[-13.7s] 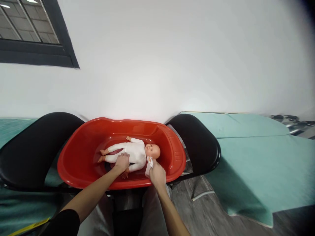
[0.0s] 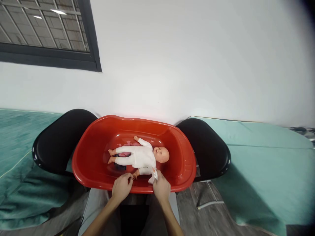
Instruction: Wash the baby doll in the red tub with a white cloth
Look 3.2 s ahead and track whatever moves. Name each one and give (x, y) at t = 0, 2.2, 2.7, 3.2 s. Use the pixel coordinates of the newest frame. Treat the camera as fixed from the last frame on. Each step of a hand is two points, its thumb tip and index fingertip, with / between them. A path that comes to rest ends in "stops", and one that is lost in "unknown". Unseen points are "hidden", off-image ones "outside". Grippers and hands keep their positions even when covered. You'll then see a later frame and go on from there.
white cloth: (153, 176) (153, 168) stops
right hand: (158, 179)/(155, 171) (157, 169)/(154, 163) stops

